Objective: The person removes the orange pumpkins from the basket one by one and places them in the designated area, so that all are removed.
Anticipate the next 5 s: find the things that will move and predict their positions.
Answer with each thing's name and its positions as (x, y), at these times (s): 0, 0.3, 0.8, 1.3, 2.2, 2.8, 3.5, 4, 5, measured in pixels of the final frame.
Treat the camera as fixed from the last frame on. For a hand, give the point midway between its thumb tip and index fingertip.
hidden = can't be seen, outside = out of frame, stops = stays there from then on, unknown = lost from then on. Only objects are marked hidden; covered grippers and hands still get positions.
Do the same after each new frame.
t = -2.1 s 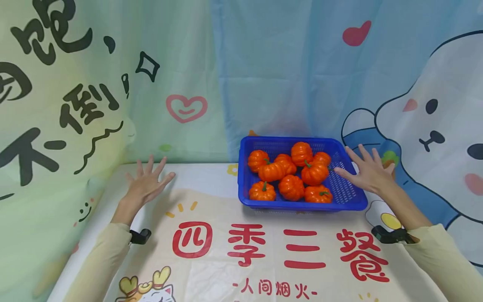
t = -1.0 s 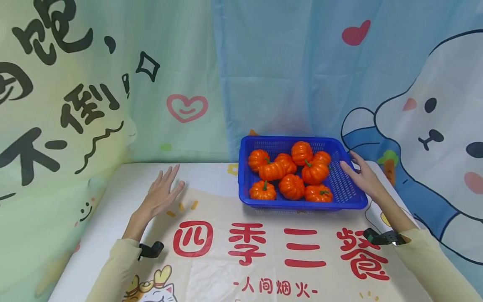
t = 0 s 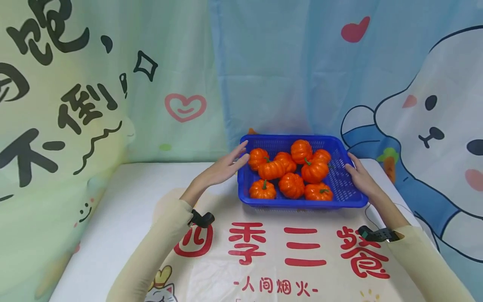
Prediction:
small orange pumpkin: (271, 170) (271, 170) (271, 170) (271, 170) (275, 165) (255, 160) (228, 174) (203, 175) (146, 172)
left hand: (254, 149) (271, 150) (275, 153) (276, 167) (281, 160) (261, 157) (235, 171) (210, 174) (155, 171)

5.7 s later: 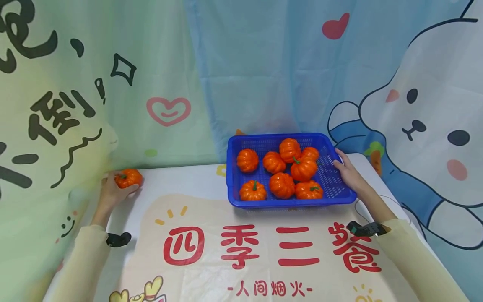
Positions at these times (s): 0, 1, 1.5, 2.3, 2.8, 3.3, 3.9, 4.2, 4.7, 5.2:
left hand: (139, 179) (171, 183) (201, 177) (252, 141) (263, 148) (261, 156) (257, 160) stops

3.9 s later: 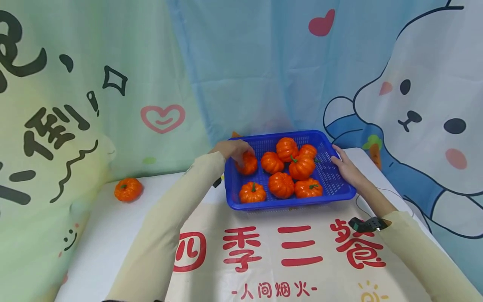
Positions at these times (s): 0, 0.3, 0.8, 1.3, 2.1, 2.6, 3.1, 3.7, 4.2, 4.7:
small orange pumpkin: (248, 164) (248, 164) (248, 164) (247, 165) (249, 151) (179, 159) (153, 167) stops
left hand: (255, 161) (255, 161) (256, 162) (256, 162) (254, 151) (186, 160) (161, 167) (159, 167) (161, 168) (164, 167)

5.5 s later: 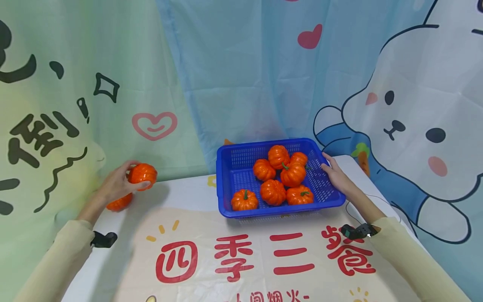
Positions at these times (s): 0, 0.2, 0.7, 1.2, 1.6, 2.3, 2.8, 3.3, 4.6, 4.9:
small orange pumpkin: (143, 176) (142, 177) (142, 178) (143, 181) (145, 182) (146, 178) (147, 176) (155, 187) (158, 190) (158, 190)
left hand: (154, 173) (155, 173) (155, 173) (157, 176) (158, 177) (155, 177) (155, 178) (164, 183) (176, 188) (190, 190)

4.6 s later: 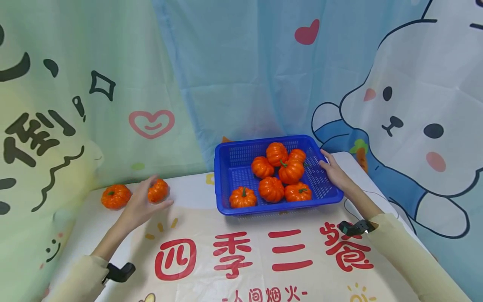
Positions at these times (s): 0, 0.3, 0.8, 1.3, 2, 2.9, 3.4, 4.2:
small orange pumpkin: (277, 154) (277, 154) (277, 154) (277, 154) (279, 155) (268, 148) (259, 161) (183, 162)
left hand: (174, 187) (188, 188) (223, 176) (272, 144) (285, 156) (274, 148) (265, 161) (192, 162)

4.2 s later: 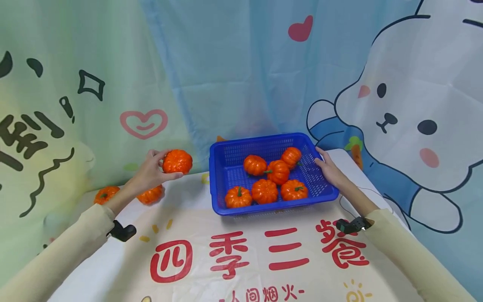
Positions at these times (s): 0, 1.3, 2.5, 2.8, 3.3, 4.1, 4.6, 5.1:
small orange pumpkin: (177, 163) (174, 169) (175, 176) (175, 174) (174, 174) (176, 177) (177, 175) (177, 173)
left hand: (187, 162) (183, 165) (186, 172) stops

